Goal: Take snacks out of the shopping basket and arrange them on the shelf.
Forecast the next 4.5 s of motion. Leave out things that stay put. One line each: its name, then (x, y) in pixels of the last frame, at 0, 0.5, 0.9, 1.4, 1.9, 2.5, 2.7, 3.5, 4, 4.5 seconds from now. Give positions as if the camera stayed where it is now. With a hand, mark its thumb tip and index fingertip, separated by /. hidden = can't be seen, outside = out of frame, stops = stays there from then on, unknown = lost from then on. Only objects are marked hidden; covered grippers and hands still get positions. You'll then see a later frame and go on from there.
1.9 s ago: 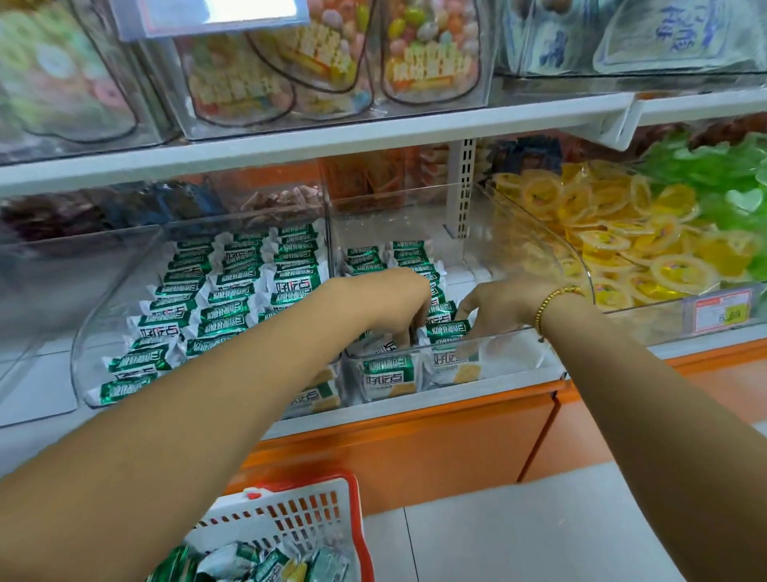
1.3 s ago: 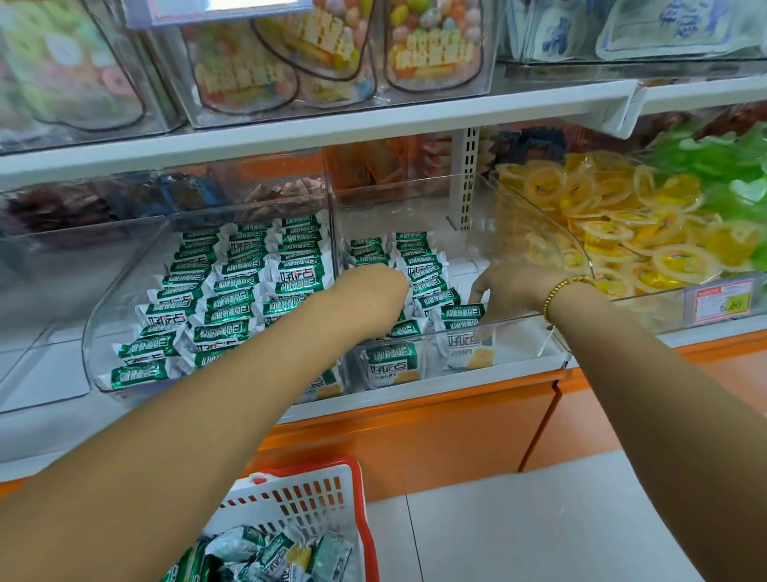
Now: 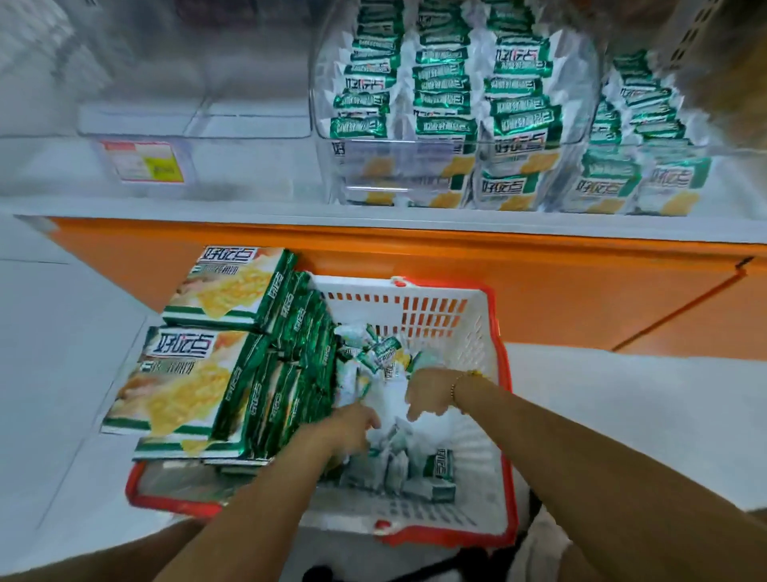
small stack of green and white biscuit packets: hidden (417, 465) (445, 306) (549, 280) (572, 309) (585, 261) (598, 231) outside (677, 75) (673, 74)
left hand: (362, 447)/(376, 420) (351, 460)/(361, 457) (391, 352)/(410, 325) (509, 286)/(509, 255) (534, 313)/(548, 307) (582, 298)/(542, 262) (616, 276)/(574, 224) (747, 84)/(681, 76) (709, 126)/(657, 122) (702, 125)/(663, 120)
right hand: (409, 415)/(422, 410) (406, 471)/(420, 457) (437, 316)/(456, 317) (585, 307)/(548, 258) (569, 357)/(585, 294) (606, 223)/(572, 236) (613, 235)/(590, 226) (755, 33)/outside (657, 85)/(668, 43) (685, 87)/(683, 39)

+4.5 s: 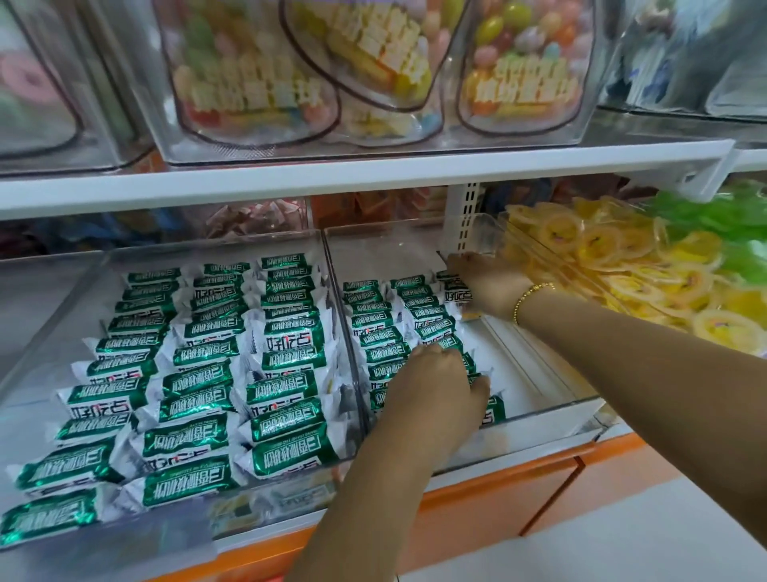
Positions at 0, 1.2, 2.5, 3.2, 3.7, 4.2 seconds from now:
small stack of green and white biscuit packets: hidden hidden outside (479, 523) (550, 356) (555, 373)
left hand: (484, 368)/(455, 352) outside outside (451, 536)/(427, 476) (490, 429)/(475, 347) (496, 438)/(484, 358)
right hand: (469, 298)/(453, 262) outside outside outside/(504, 490) (553, 372)/(554, 343) (563, 385)/(534, 356)

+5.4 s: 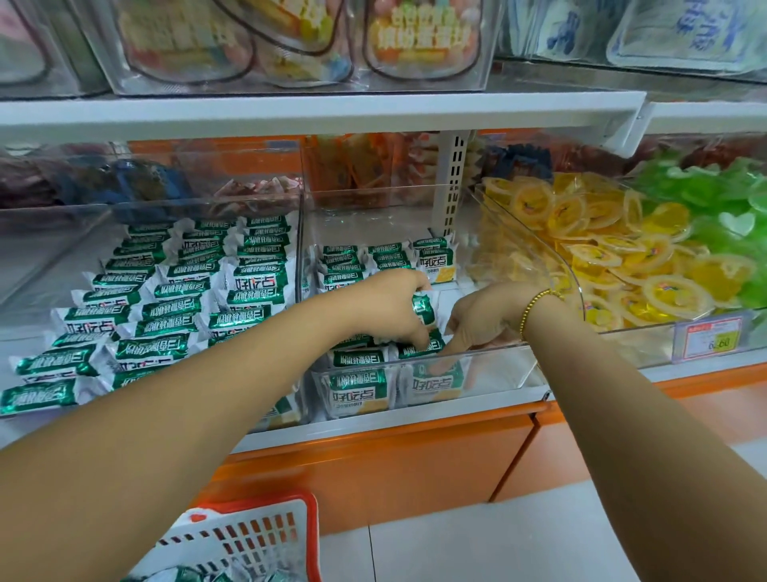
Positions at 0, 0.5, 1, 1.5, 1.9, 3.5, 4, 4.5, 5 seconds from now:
small stack of green and white biscuit packets: (429, 314) (415, 299) (445, 288) (459, 263) (450, 265) hidden hidden (431, 277) (431, 277)
small stack of green and white biscuit packets: hidden hidden hidden hidden hidden outside outside outside (285, 581)
left hand: (431, 340)/(430, 287) (438, 280)/(421, 272) (475, 265)/(444, 258) (447, 276)/(441, 252) (430, 267)/(431, 244) unknown
right hand: (423, 368)/(460, 349) (429, 325)/(433, 285) (437, 296)/(437, 272) (528, 247)/(519, 238) (532, 254)/(511, 245) outside outside outside outside/(279, 553)

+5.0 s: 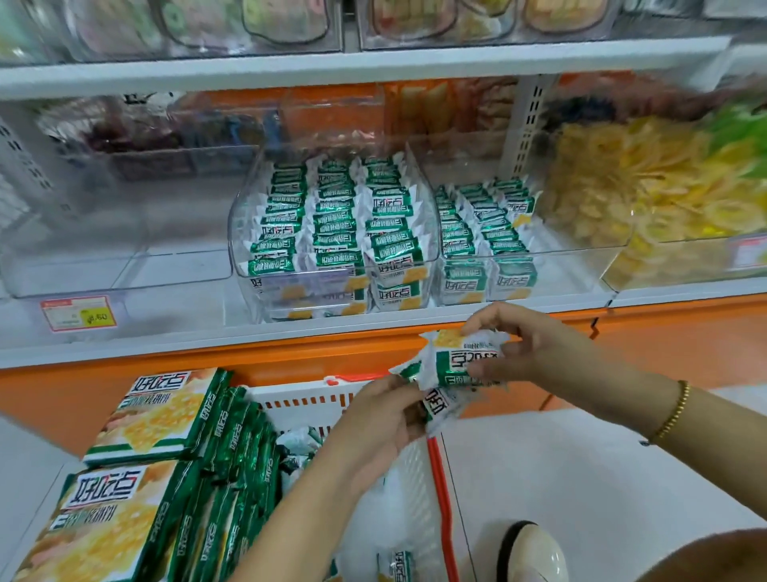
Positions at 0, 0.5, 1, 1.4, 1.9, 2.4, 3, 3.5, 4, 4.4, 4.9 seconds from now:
small stack of green and white biscuit packets: (453, 366) (526, 237) (547, 196) (537, 215) (542, 217) (533, 217) stops
small stack of green and white biscuit packets: hidden hidden hidden hidden hidden hidden (337, 449) (323, 449) (296, 459) (349, 420) (485, 371)
left hand: (430, 389)/(439, 382) (536, 226)/(546, 245) (556, 203)/(538, 170) (541, 222)/(521, 207) (538, 214)/(528, 195) (384, 344)/(370, 383) (329, 456)/(322, 435) (322, 453)/(302, 445) (298, 472)/(277, 469) (333, 448)/(331, 425) (455, 397)/(472, 371)
right hand: (468, 374)/(461, 338) (550, 225)/(556, 224) (616, 226)/(615, 216) (620, 228)/(614, 218) (617, 226)/(620, 210) (397, 391)/(413, 391) (362, 472)/(363, 470) (362, 465)/(352, 469) (347, 484)/(355, 460) (352, 426)/(370, 414) (491, 372)/(481, 358)

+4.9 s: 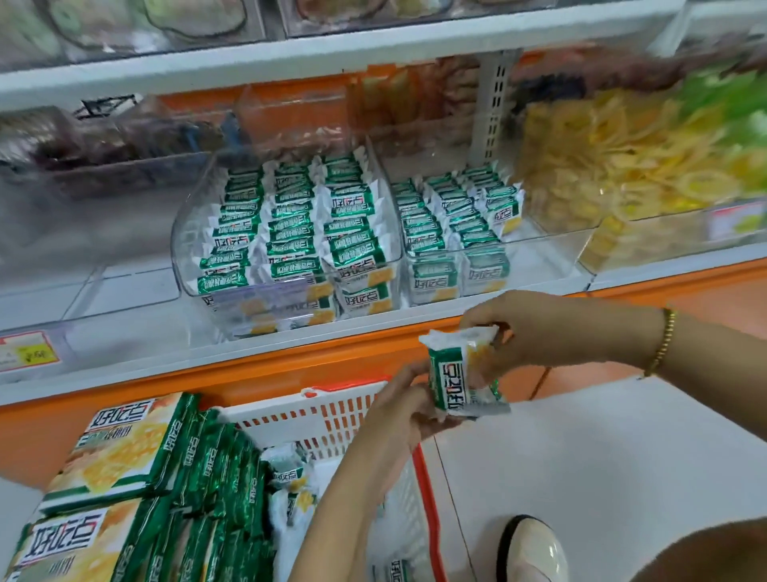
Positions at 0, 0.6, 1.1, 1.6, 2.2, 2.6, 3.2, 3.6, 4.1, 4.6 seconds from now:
small stack of green and white biscuit packets: (461, 373) (554, 181) (532, 222) (529, 222) (522, 221) stops
small stack of green and white biscuit packets: hidden hidden hidden hidden (370, 484) (370, 484) (368, 488) (329, 445) (345, 378) (492, 219)
left hand: (433, 403)/(449, 374) (568, 178)/(516, 169) (526, 234)/(517, 203) (527, 238)/(506, 193) (356, 383)/(337, 425) (322, 540)/(310, 527) (337, 521)/(326, 539) (305, 475)/(313, 492) (344, 393)/(353, 383) (500, 217)/(451, 217)
right hand: (466, 376)/(456, 361) (584, 190)/(597, 164) (579, 210)/(586, 195) (578, 207)/(584, 195) (413, 380)/(417, 373) (359, 465)/(350, 440) (373, 507)/(357, 485) (322, 447)/(320, 427) (343, 382)/(343, 358) (502, 233)/(507, 212)

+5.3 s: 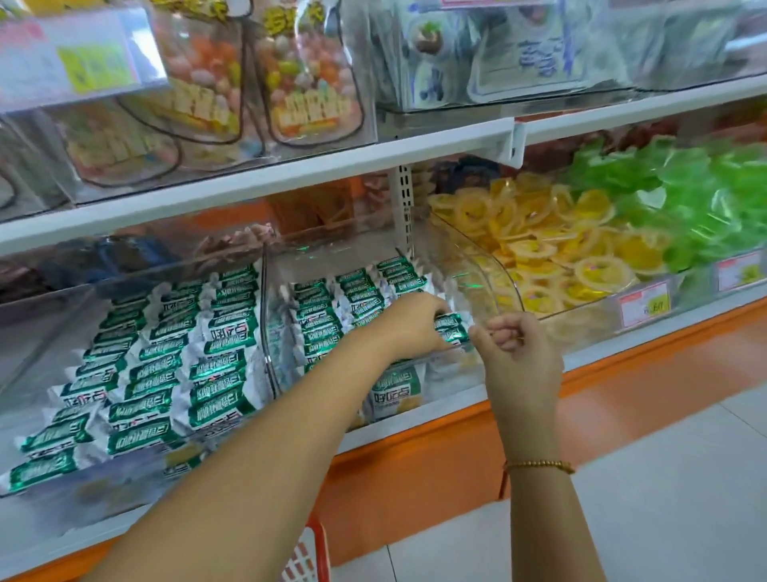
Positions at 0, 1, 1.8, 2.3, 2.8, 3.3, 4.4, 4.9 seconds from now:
small stack of green and white biscuit packets: (451, 330) (449, 366) (449, 366) (449, 366) (449, 366) (449, 366) (449, 366) hidden
green and white biscuit packet: outside outside outside outside (355, 345) (439, 323) (374, 311) (440, 321)
green and white biscuit packet: outside outside outside outside (472, 297) (466, 250) (432, 319) hidden
left hand: (454, 342)/(448, 311) outside outside outside (371, 358)/(350, 327) (444, 337)/(432, 305) (376, 316)/(364, 288) (447, 342)/(435, 312)
right hand: (472, 325)/(486, 328) outside outside outside/(269, 566) (465, 298)/(465, 298) (461, 251)/(469, 245) (460, 321)/(471, 318) (470, 291)/(466, 294)

